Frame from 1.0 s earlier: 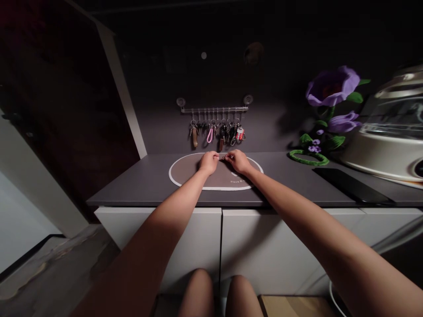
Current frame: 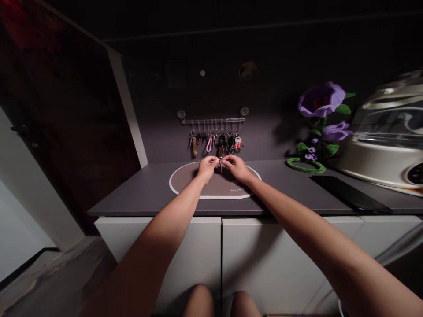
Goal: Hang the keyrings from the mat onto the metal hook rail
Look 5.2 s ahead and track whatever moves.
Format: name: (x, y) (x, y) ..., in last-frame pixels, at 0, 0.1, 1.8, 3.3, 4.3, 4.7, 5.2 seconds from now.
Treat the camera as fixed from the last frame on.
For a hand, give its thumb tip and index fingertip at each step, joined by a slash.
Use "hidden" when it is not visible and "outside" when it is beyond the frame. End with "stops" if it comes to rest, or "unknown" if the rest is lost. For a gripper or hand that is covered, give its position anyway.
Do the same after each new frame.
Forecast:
keyring with tan fob: (194, 146) (194, 146) (194, 146) (194, 146) (204, 140) (206, 138) (205, 147)
keyring with pink loop: (209, 144) (209, 144) (209, 144) (209, 144) (211, 144) (215, 142) (216, 121)
keyring with brown leather strap: (220, 149) (220, 149) (220, 149) (220, 149) (220, 144) (217, 152) (216, 161)
keyring with dark green loop: (230, 144) (230, 144) (230, 144) (230, 144) (229, 144) (229, 143) (226, 118)
keyring with red charm: (238, 144) (238, 144) (238, 144) (238, 144) (236, 139) (237, 128) (239, 115)
left hand: (219, 160)/(219, 160) (219, 160)/(220, 160) (218, 165)/(219, 167) (201, 191)/(183, 156) (201, 127)/(207, 131) (198, 128)/(209, 128) unknown

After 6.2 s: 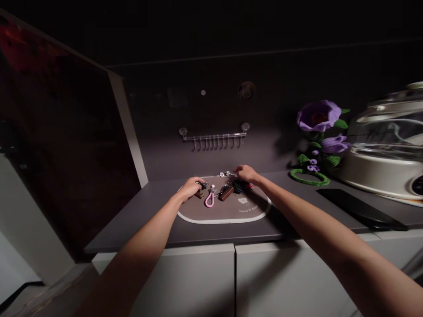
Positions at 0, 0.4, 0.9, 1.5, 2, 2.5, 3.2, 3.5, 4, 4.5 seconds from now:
keyring with tan fob: (200, 193) (192, 193) (192, 193) (192, 193) (192, 193) (192, 193) (192, 193) (189, 192) stops
left hand: (200, 189)/(205, 183) (196, 188)/(200, 184) (197, 176)/(195, 175) (187, 176)/(185, 199) (196, 171)/(191, 183) (189, 174)/(192, 175) (185, 187)/(186, 188) (185, 184)/(187, 185) (188, 177)/(188, 178) (187, 171)/(186, 173)
right hand: (238, 175)/(233, 173) (224, 175)/(224, 176) (211, 170)/(214, 175) (243, 173)/(246, 196) (219, 168)/(220, 181) (200, 177)/(198, 176) (196, 184)/(194, 185) (196, 185)/(194, 185) (194, 180)/(192, 179) (191, 177)/(190, 177)

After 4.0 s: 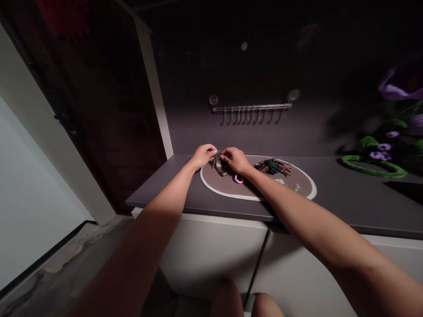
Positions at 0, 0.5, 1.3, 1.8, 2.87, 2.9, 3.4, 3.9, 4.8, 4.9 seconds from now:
keyring with tan fob: (219, 166) (219, 166) (220, 164) (223, 159) (223, 132) (223, 132) (224, 136) stops
left hand: (217, 152)/(217, 154) (218, 146)/(215, 148) (219, 145)/(217, 146) (214, 145)/(215, 151) (213, 147)/(215, 153) (213, 147)/(215, 153) (214, 147)/(216, 152) (215, 149)/(218, 153) (224, 160)/(225, 161) (224, 160)/(225, 161)
right hand: (223, 157)/(221, 156) (222, 152)/(219, 152) (222, 148)/(222, 149) (228, 143)/(229, 145) (226, 117)/(225, 120) (226, 117)/(225, 120) (228, 122)/(227, 125) unknown

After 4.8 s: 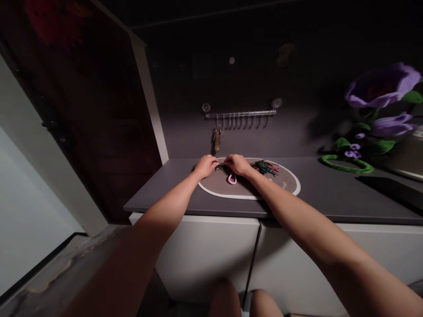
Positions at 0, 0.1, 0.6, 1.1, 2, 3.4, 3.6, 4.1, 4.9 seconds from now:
small dark key bunch: (220, 166) (220, 166) (219, 167) (218, 165) (219, 160) (227, 147) (228, 140) (224, 129) (224, 132)
left hand: (218, 163)/(219, 163) (218, 163)/(219, 163) (218, 164)/(219, 166) (217, 159)/(219, 162) (217, 154)/(218, 156) (216, 157)/(219, 159) stops
right hand: (227, 163)/(225, 163) (227, 164)/(224, 164) (226, 165)/(224, 165) (226, 165)/(223, 165) (222, 157)/(219, 157) (228, 144)/(228, 146) (229, 136)/(229, 139) (227, 124)/(225, 125) (228, 126)/(225, 128)

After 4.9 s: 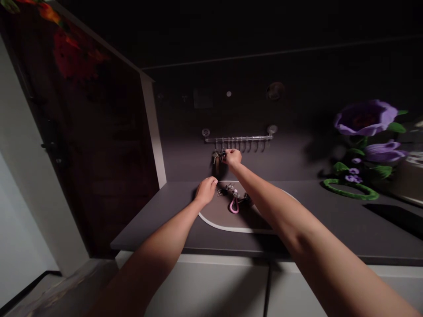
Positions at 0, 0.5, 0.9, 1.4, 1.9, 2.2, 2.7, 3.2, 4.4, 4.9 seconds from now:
small black-headed key bunch: (223, 191) (223, 191) (223, 191) (223, 191) (223, 191) (227, 190) (226, 189) (224, 188) (226, 183) (229, 176)
left hand: (215, 181)/(218, 185) (216, 182)/(218, 185) (219, 187)/(220, 187) (224, 193)/(227, 190) (227, 188)/(228, 190) (229, 191)/(229, 192) (225, 185)/(225, 188) (223, 181)/(224, 182) (226, 177)/(225, 179) (222, 178)/(224, 180)
right hand: (226, 150)/(224, 151) (228, 158)/(226, 158) (228, 178)/(228, 180) (234, 191)/(231, 190) (234, 191)/(231, 190) (234, 191)/(231, 189) (234, 191)/(231, 189) (233, 189)/(230, 186) (229, 179)/(229, 181) (231, 170)/(232, 173)

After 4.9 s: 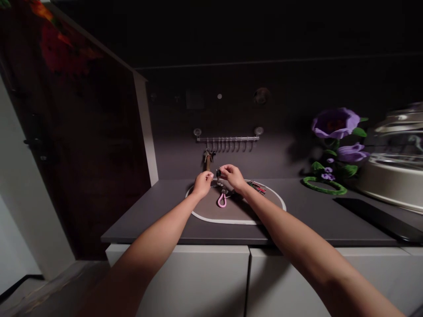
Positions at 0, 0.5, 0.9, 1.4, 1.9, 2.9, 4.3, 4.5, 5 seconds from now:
small black-headed key bunch: (218, 173) (218, 155) (219, 152) (218, 154) stops
left hand: (212, 175)/(214, 177) (212, 178)/(215, 180) (211, 178)/(214, 181) (210, 178)/(213, 180) (210, 178)/(212, 180) (214, 185)/(217, 182) (216, 176)/(215, 176) stops
right hand: (220, 168)/(221, 170) (223, 148)/(221, 149) (222, 145)/(220, 147) unknown

